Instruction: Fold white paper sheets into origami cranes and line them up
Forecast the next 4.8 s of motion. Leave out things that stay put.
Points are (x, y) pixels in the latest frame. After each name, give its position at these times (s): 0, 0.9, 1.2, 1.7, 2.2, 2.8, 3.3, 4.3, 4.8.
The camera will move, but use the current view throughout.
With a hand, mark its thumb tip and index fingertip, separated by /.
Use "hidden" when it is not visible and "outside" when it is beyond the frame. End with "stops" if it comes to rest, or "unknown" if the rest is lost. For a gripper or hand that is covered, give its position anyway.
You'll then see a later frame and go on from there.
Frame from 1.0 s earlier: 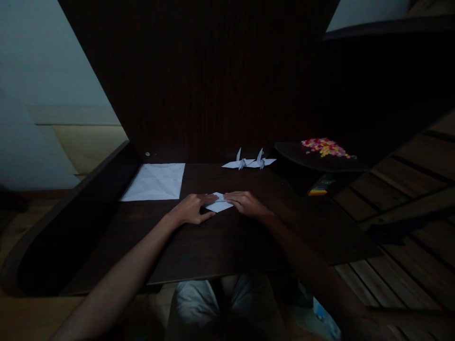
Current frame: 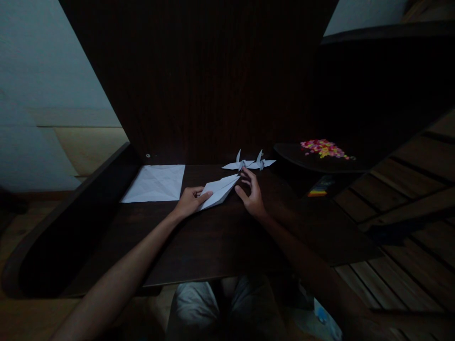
partly folded white origami paper: (218, 191) (224, 203) (224, 204) (223, 205) (225, 213) (225, 215) (225, 213) (217, 199) (219, 204)
left hand: (214, 193)/(213, 194) (213, 188)/(222, 204) (217, 195)/(219, 206) (224, 204)/(223, 208) (226, 213)/(224, 215) (226, 217)/(222, 219) (227, 216)/(223, 218) (219, 199)/(221, 197) (223, 204)/(224, 203)
right hand: (236, 188)/(243, 169) (224, 199)/(223, 198) (224, 200)/(222, 197) (222, 199)/(223, 201) (225, 196)/(228, 199) (224, 198)/(226, 199) (224, 197)/(225, 197) (228, 194)/(226, 201) (222, 198)/(226, 202)

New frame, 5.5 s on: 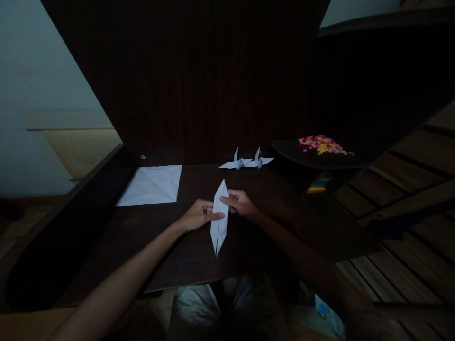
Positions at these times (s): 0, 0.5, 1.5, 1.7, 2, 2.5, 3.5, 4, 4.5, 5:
partly folded white origami paper: (220, 216) (216, 206) (212, 200) (215, 205) (218, 201) (219, 199) (219, 201) (219, 207) stops
left hand: (225, 217)/(227, 215) (221, 206)/(222, 204) (216, 197)/(216, 198) (218, 200)/(220, 203) (216, 198)/(216, 191) (214, 198)/(211, 182) (214, 198)/(213, 186) (215, 198)/(210, 188) (217, 200)/(211, 198) (215, 198)/(208, 197)
right hand: (220, 199)/(225, 204) (220, 199)/(227, 207) (218, 204)/(221, 205) (218, 204)/(219, 196) (221, 200)/(221, 184) (222, 197)/(222, 181) (223, 197)/(221, 185) (222, 196)/(227, 189) (221, 194)/(227, 194) (219, 197)/(223, 195)

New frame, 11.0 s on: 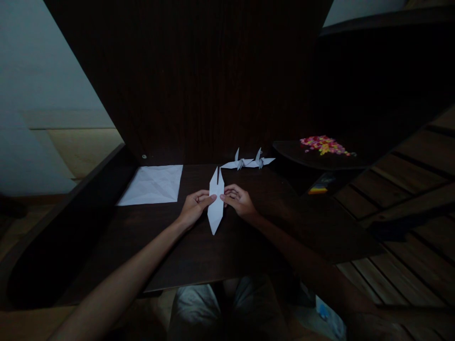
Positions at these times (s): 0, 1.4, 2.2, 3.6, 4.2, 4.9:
partly folded white origami paper: (216, 201) (215, 203) (215, 206) (220, 201) (223, 194) (224, 193)
left hand: (218, 197)/(216, 196) (220, 202)/(222, 200) (220, 199)/(221, 203) (221, 207)/(215, 205) (221, 209)/(213, 212) (218, 204)/(216, 201)
right hand: (221, 198)/(224, 194) (221, 202)/(228, 191) (222, 195)/(225, 203) (220, 199)/(222, 203) (225, 192)/(225, 195) (227, 191)/(240, 186)

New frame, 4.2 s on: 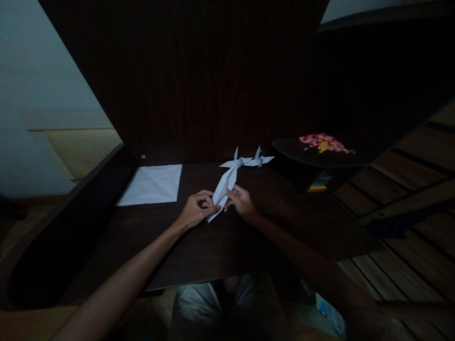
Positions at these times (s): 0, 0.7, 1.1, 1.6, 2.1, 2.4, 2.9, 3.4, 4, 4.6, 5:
partly folded white origami paper: (223, 193) (224, 192) (225, 193) (224, 190) (223, 192) (217, 199) (217, 200) (218, 206) (219, 215) (215, 220) (213, 220)
left hand: (221, 207)/(213, 211) (218, 203)/(215, 200) (219, 202)/(217, 199) (220, 203)/(221, 196) (219, 203)/(217, 205) (218, 200)/(215, 197) (211, 197)/(214, 201) (219, 200)/(216, 195) (224, 208)/(227, 205) (223, 208)/(226, 208) (223, 205)/(224, 209)
right hand: (224, 191)/(225, 194) (227, 190)/(239, 185) (225, 193)/(231, 194) (225, 191)/(229, 193) (224, 190)/(228, 196) (220, 196)/(224, 200) (221, 194)/(226, 195) (220, 198)/(225, 189) (220, 197)/(224, 201) stops

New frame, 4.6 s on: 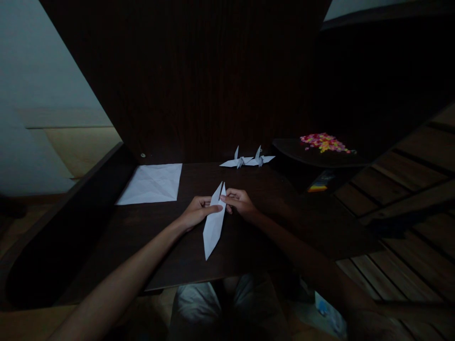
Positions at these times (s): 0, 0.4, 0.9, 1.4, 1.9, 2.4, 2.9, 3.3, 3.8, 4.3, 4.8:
partly folded white origami paper: (215, 220) (213, 220) (211, 225) (213, 228) (211, 230) (213, 217) (220, 218) (221, 214) (221, 205) (219, 201) (219, 199)
left hand: (224, 208)/(227, 208) (224, 205)/(225, 209) (224, 210)/(223, 213) (226, 210)/(227, 215) (225, 212)/(219, 219) (216, 193)/(216, 199) (218, 197)/(218, 202) (220, 205)/(219, 191) (218, 200)/(217, 197) (212, 200)/(215, 192) (213, 202)/(215, 190)
right hand: (220, 197)/(224, 202) (221, 196)/(225, 202) (223, 194)/(225, 203) (219, 198)/(222, 204) (222, 193)/(225, 203) (219, 199)/(223, 201) (220, 196)/(224, 200) (221, 195)/(223, 195) (222, 197)/(225, 195) (225, 198)/(223, 194) (226, 201)/(222, 192)

